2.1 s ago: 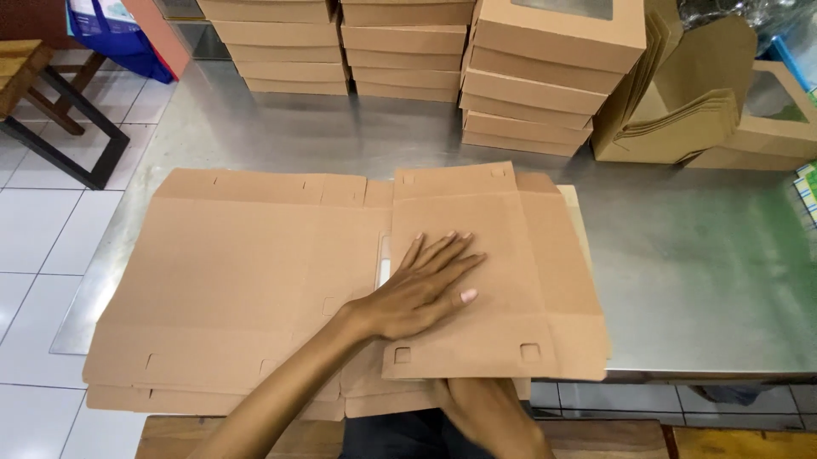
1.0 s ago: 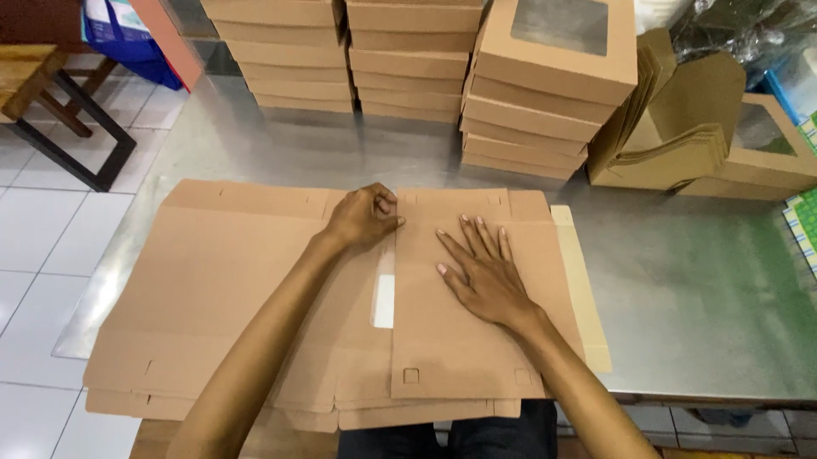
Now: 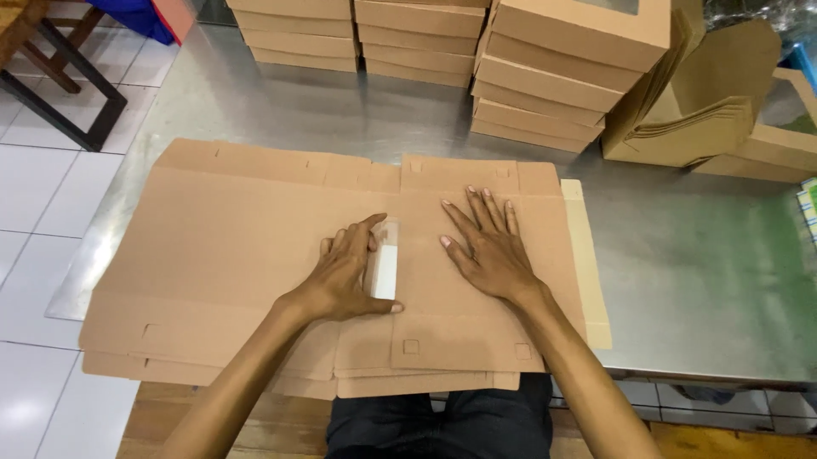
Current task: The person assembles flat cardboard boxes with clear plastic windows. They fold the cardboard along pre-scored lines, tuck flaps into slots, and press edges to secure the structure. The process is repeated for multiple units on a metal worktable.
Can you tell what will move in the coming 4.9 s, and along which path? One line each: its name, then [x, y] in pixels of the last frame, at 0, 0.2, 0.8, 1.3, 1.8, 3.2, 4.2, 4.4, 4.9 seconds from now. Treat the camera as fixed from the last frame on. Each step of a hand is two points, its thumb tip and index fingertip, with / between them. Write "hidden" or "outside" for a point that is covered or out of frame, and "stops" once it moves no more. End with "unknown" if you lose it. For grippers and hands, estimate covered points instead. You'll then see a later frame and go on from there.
left hand: [390, 312]/[384, 221] [389, 323]/[388, 221] [395, 230]/[389, 162] [395, 204]/[396, 151] [397, 270]/[399, 206] [404, 212]/[400, 160] [568, 318]/[592, 304] [580, 321]/[594, 298] [595, 325]/[587, 298]
right hand: [445, 243]/[442, 206] [446, 243]/[444, 207] [446, 243]/[445, 207] [448, 245]/[447, 209] [448, 245]/[447, 210] [450, 242]/[450, 211] [605, 284]/[593, 267] [607, 301]/[598, 267] [609, 301]/[596, 271]

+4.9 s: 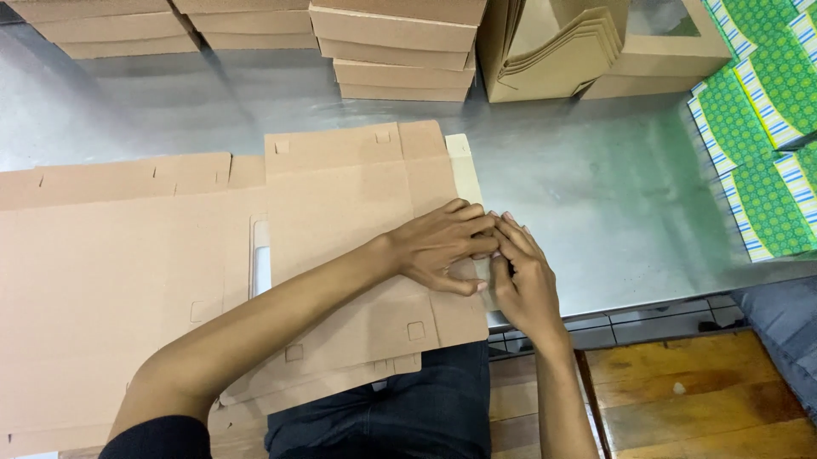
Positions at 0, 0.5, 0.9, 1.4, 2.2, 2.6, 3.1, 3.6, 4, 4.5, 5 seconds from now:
flat cardboard box blank with window: [368, 236] [352, 237] [248, 258] [278, 247] [295, 243] [316, 246] [246, 259] [248, 267] [264, 264] [268, 259] [264, 256]
left hand: [485, 286]/[477, 258] [461, 236]/[461, 220] outside/[11, 227] [150, 302]/[144, 239] [384, 371]/[327, 256] [379, 328]/[370, 262] [319, 381]/[326, 345] [333, 236]/[341, 197] [343, 214]/[349, 185] [351, 218]/[347, 181] [357, 235]/[349, 179]
right hand: [499, 257]/[484, 227] [476, 256]/[477, 231] [472, 255]/[479, 224] [467, 257]/[474, 225] [530, 199]/[521, 162] [462, 195]/[426, 168] [314, 265]/[303, 234] [328, 275]/[320, 257] [379, 203]/[388, 186] [371, 192]/[393, 150] [372, 256]/[393, 189]

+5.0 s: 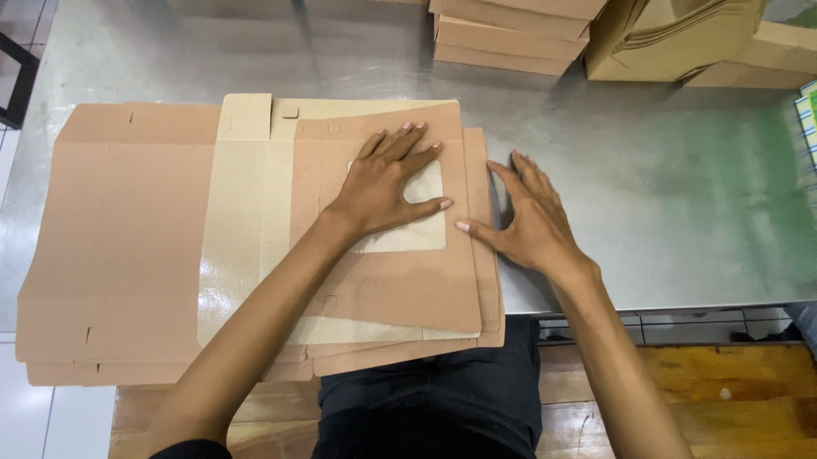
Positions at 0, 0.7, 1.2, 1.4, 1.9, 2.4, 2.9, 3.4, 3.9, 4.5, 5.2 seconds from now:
left hand: [448, 207]/[442, 149] [447, 231]/[439, 149] [449, 231]/[439, 149] [448, 232]/[440, 149] [447, 233]/[440, 150] [444, 232]/[440, 150] [445, 233]/[440, 151] [446, 233]/[442, 150] [445, 231]/[440, 149] [303, 185]/[280, 173] [327, 185]/[291, 146]
right hand: [463, 231]/[489, 163] [485, 219]/[498, 173] [454, 161]/[476, 114] [458, 191]/[484, 124] [463, 270]/[490, 191] [468, 238]/[498, 172] [462, 146]/[489, 109] [461, 180]/[482, 135] [464, 284]/[489, 207] [465, 270]/[487, 209] [467, 265]/[487, 209]

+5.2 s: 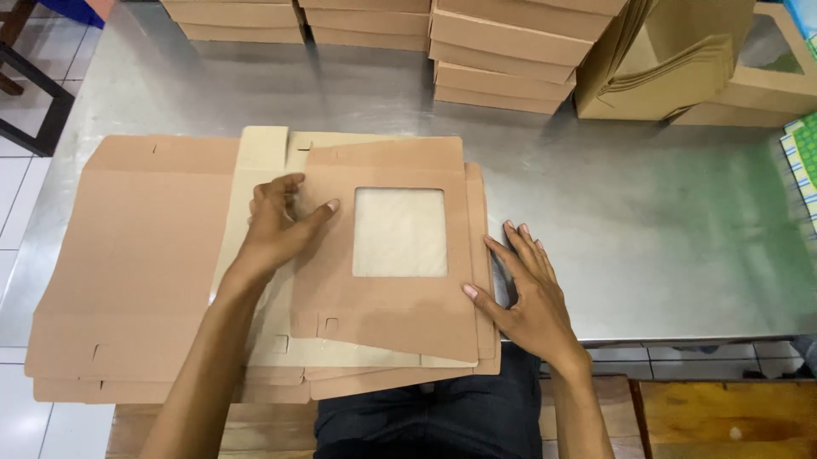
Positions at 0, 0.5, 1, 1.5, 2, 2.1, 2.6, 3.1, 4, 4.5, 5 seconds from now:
flat cardboard box blank with window: [357, 249] [371, 255] [438, 254] [435, 243] [380, 103] [344, 138] [405, 270] [410, 254] [358, 253] [354, 262] [356, 256]
left hand: [332, 214]/[300, 178] [353, 187]/[435, 169] [470, 361]/[488, 326] [435, 375]/[447, 325] [408, 240]/[408, 195] [377, 222]/[364, 164] [157, 225]/[158, 196] [382, 291]/[391, 241] [197, 207]/[225, 155] [417, 224]/[420, 192] [418, 231]/[420, 200]
right hand: [464, 292]/[483, 238] [495, 284]/[498, 237] [715, 162]/[586, 171] [647, 140]/[640, 114] outside/[805, 185] [766, 252]/[735, 212] [604, 278]/[607, 269] [605, 239]/[573, 215] [400, 310]/[382, 267] [387, 312]/[373, 279] [433, 186]/[461, 155]

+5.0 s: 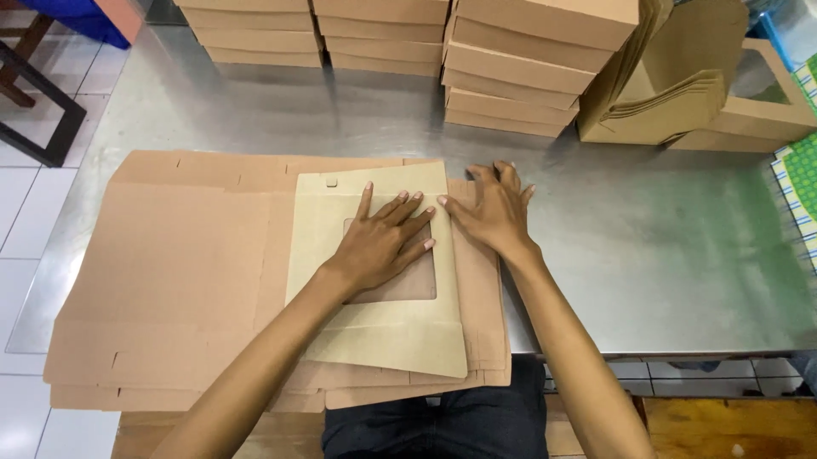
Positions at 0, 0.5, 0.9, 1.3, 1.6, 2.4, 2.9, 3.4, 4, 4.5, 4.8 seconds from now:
left hand: [433, 244]/[433, 215] [430, 244]/[433, 213] [433, 256]/[433, 215] [441, 274]/[434, 215] [450, 299]/[441, 214] [461, 303]/[448, 216] [453, 309]/[447, 215] stops
right hand: [445, 202]/[471, 173] [444, 229]/[470, 178] [447, 273]/[467, 212] [447, 321]/[464, 247] [460, 306]/[466, 256] [461, 203]/[483, 171] [465, 271]/[483, 219] [471, 319]/[491, 249] [464, 206]/[490, 172] [468, 283]/[479, 228] [468, 312]/[478, 249]

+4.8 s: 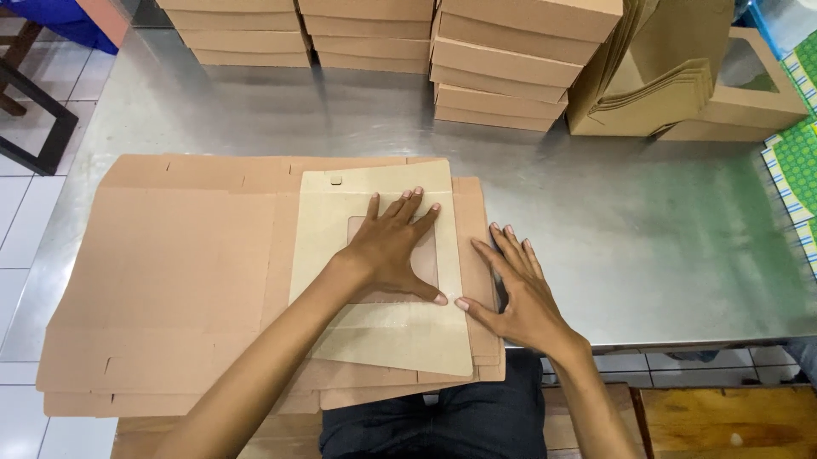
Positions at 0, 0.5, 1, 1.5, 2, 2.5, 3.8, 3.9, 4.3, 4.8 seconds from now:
flat cardboard box blank with window: [370, 264] [367, 270] [369, 265] [371, 263] [404, 260] [434, 266] [427, 280] [427, 276] [431, 284] [426, 263]
left hand: [442, 308]/[438, 212] [395, 260]/[370, 192] [340, 271]/[301, 229] [330, 260]/[294, 213] [310, 217]/[382, 181] [491, 333]/[504, 302] [385, 406]/[387, 328] [380, 405]/[385, 332] [382, 381]/[386, 360] [408, 264]/[368, 267]
right hand: [461, 307]/[469, 244] [461, 311]/[462, 251] [465, 292]/[458, 253] [468, 293]/[458, 254] [473, 284]/[466, 244] [489, 279]/[486, 237] [482, 381]/[483, 333] [459, 390]/[461, 330] [508, 387]/[480, 348] [618, 278]/[611, 263]

